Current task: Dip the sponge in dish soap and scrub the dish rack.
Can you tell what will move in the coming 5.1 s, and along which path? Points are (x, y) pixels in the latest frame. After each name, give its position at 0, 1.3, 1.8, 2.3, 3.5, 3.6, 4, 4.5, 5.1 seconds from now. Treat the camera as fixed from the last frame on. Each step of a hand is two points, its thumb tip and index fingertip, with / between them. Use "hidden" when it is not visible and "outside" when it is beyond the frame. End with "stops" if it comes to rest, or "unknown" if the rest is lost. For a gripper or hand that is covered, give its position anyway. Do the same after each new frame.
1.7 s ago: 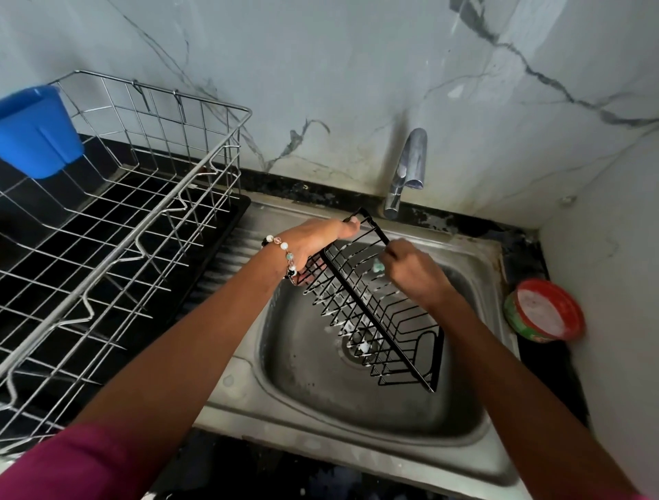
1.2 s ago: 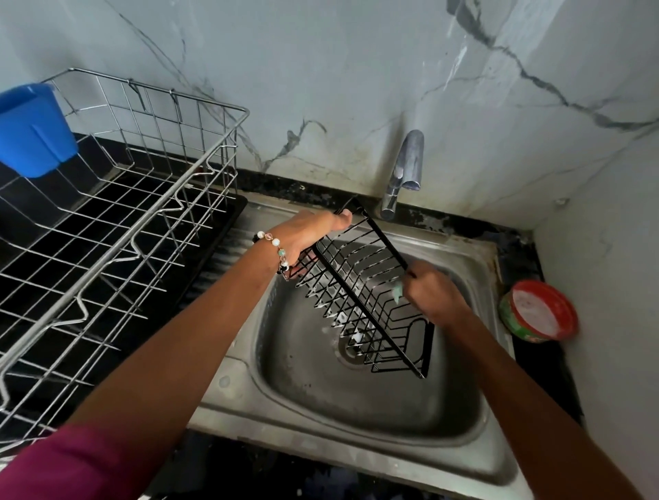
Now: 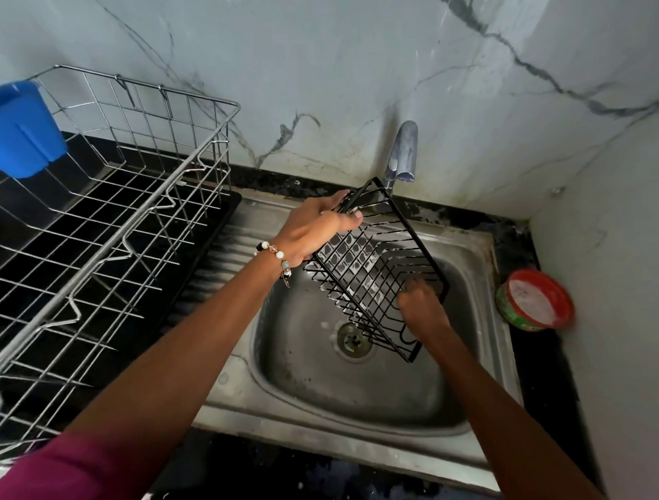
black wire dish rack basket: (373, 266) (383, 261) (393, 272) (382, 289) (364, 300) (365, 301) (351, 303) stops
small green sponge: hidden hidden (329, 296) (391, 256) (427, 251) (430, 256) (409, 256) (410, 252) (410, 246)
left hand: (365, 213)/(349, 187) (351, 246)/(347, 197) (357, 235)/(340, 214) (316, 212)/(320, 240) (345, 289)/(348, 279) (351, 297)/(347, 271) (364, 307)/(334, 262) (372, 295)/(333, 254) (370, 296)/(329, 257)
right hand: (414, 312)/(409, 303) (390, 316)/(390, 318) (327, 284)/(319, 284) (396, 246)/(393, 239) (423, 221)/(421, 229) (434, 233)/(427, 236) (410, 259)/(400, 250) (373, 256)/(355, 235) (386, 260)/(362, 228)

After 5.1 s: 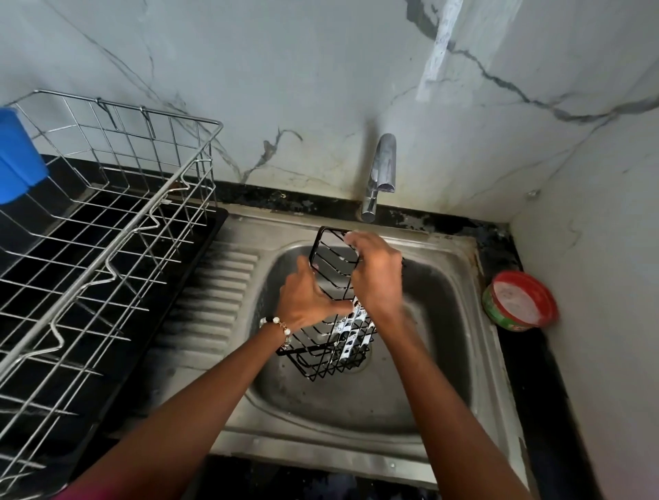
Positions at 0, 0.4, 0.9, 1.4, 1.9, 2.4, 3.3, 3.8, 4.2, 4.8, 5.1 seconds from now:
black wire dish rack basket: (338, 311) (336, 306) (326, 324) (335, 317) (332, 309) (327, 318) (334, 294) (325, 294) (326, 292) (331, 285) (337, 296)
small green sponge: (394, 255) (394, 251) (388, 249) (382, 247) (376, 244) hidden hidden hidden hidden hidden (384, 286)
left hand: (357, 306)/(316, 269) (349, 307)/(310, 268) (358, 306)/(313, 259) (366, 294)/(323, 259) (342, 248)/(354, 260) (328, 259)/(336, 269) (313, 252)/(331, 251) (295, 249)/(313, 244) (287, 253)/(302, 246) (285, 255)/(300, 247) (292, 256)/(309, 247)
right hand: (371, 270)/(346, 239) (404, 254)/(388, 244) (347, 282)/(332, 264) (348, 286)/(344, 255) (393, 271)/(376, 229) (368, 299)/(339, 275) (338, 310)/(315, 293) (365, 307)/(338, 280) (384, 312)/(357, 281) (354, 330)/(333, 307) (390, 286)/(381, 266)

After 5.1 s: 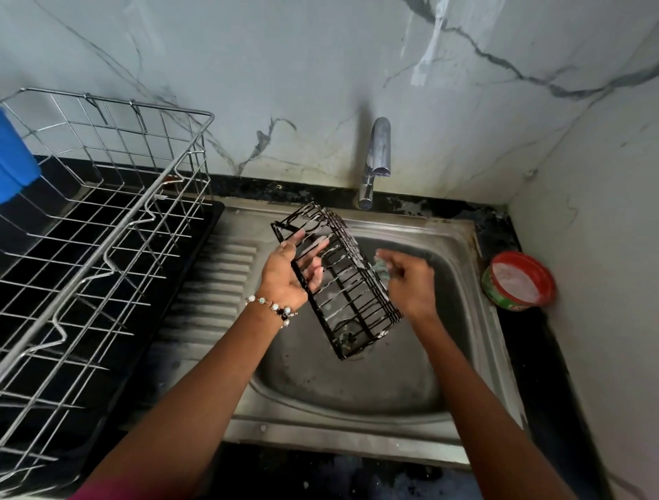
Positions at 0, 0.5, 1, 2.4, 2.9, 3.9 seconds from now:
black wire dish rack basket: (338, 282) (344, 286) (347, 289) (334, 275) (345, 290) (350, 308)
small green sponge: (384, 271) (383, 260) (391, 251) hidden (398, 287) (386, 240)
left hand: (292, 245)/(308, 235) (299, 245)/(315, 241) (298, 243)/(316, 242) (291, 241)/(299, 238) (288, 254)/(284, 245) (337, 240)/(358, 256)
right hand: (391, 271)/(380, 251) (395, 270)/(390, 244) (393, 253)/(391, 228) (373, 282)/(360, 266) (371, 290)/(374, 275) (377, 246)/(365, 229)

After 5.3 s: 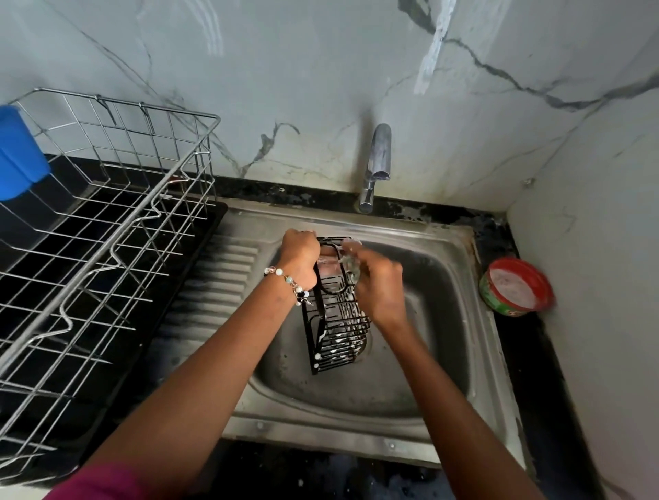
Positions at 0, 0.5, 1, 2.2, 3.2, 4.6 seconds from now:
black wire dish rack basket: (336, 305) (336, 306) (346, 315) (348, 280) (345, 297) (344, 293)
small green sponge: (352, 264) (363, 267) (375, 270) (393, 242) (381, 273) (371, 268)
left hand: (311, 233)/(317, 236) (297, 240)/(296, 240) (300, 251)/(294, 232) (318, 212)/(353, 242) (327, 268)/(333, 288) (311, 271)/(318, 258)
right hand: (365, 275)/(344, 244) (382, 296)/(346, 254) (350, 260)/(348, 249) (360, 244)/(381, 241) (367, 291)/(353, 245) (369, 297)/(343, 269)

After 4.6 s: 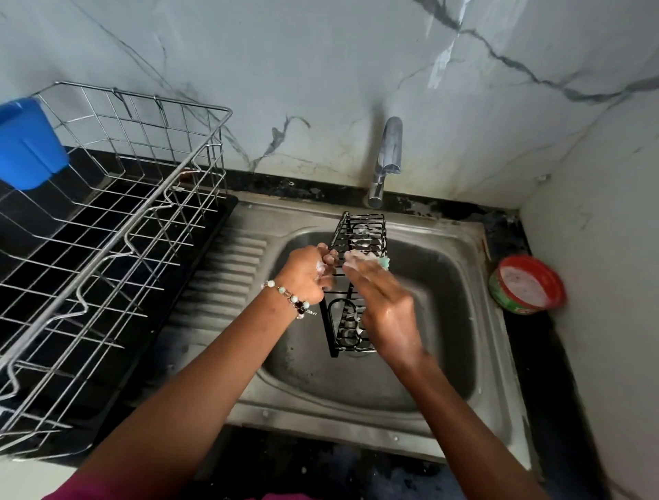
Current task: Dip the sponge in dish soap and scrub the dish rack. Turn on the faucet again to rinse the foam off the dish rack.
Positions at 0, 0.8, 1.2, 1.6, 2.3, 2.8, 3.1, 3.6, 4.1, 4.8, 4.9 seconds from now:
black wire dish rack basket: (352, 287) (362, 279) (363, 288) (338, 292) (325, 288) (351, 298) (363, 301) (378, 289) (387, 291) (372, 283) (370, 282)
small green sponge: (380, 262) (509, 274) hidden hidden hidden hidden hidden hidden hidden hidden hidden
left hand: (319, 264)/(326, 251) (334, 241)/(338, 245) (341, 250)/(345, 249) (316, 254)/(320, 251) (299, 255)/(301, 254) (350, 253)/(360, 259) (375, 247)/(384, 246) (372, 240)/(386, 235) (373, 237)/(387, 233) (339, 221)/(356, 219) (346, 215)/(360, 216)
right hand: (377, 291)/(351, 262) (518, 264)/(517, 255) (510, 267)/(506, 260) (396, 214)/(398, 196) (356, 211)/(349, 187) (389, 217)/(374, 212) (402, 202)/(387, 196) (393, 200)/(375, 196) (397, 203)/(384, 199) (381, 239)/(382, 244) (381, 237)/(387, 248)

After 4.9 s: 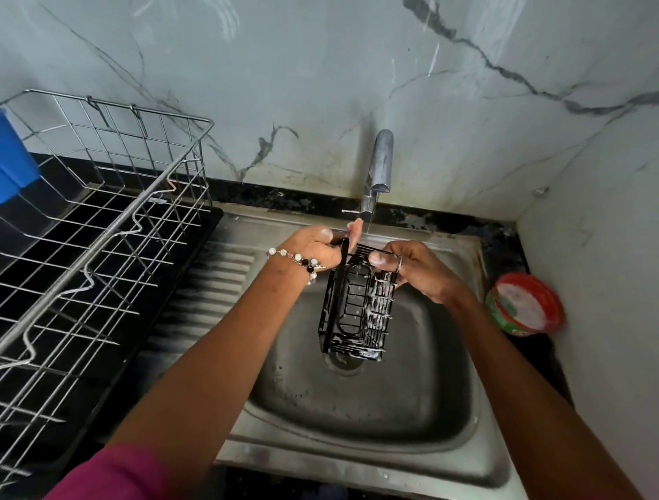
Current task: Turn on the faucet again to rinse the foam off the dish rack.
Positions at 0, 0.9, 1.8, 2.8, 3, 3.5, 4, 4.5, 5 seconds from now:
black wire dish rack basket: (359, 304) (360, 306) (376, 301) (337, 297) (336, 298) (331, 297) (326, 302) (333, 296) (344, 288)
left hand: (334, 232)/(349, 233) (361, 245)/(363, 254) (379, 238)/(380, 249) (318, 240)/(326, 243) (315, 242)/(325, 245) (320, 238)/(329, 243) (330, 248)/(337, 251) (321, 231)/(346, 248) (323, 231)/(355, 252)
right hand: (370, 259)/(377, 268) (378, 211)/(370, 209) (391, 219)/(376, 215) (351, 213)/(343, 222) (359, 219)/(348, 226) (364, 219)/(352, 226) (368, 220)/(356, 226) (363, 215)/(349, 219) (373, 216)/(360, 218)

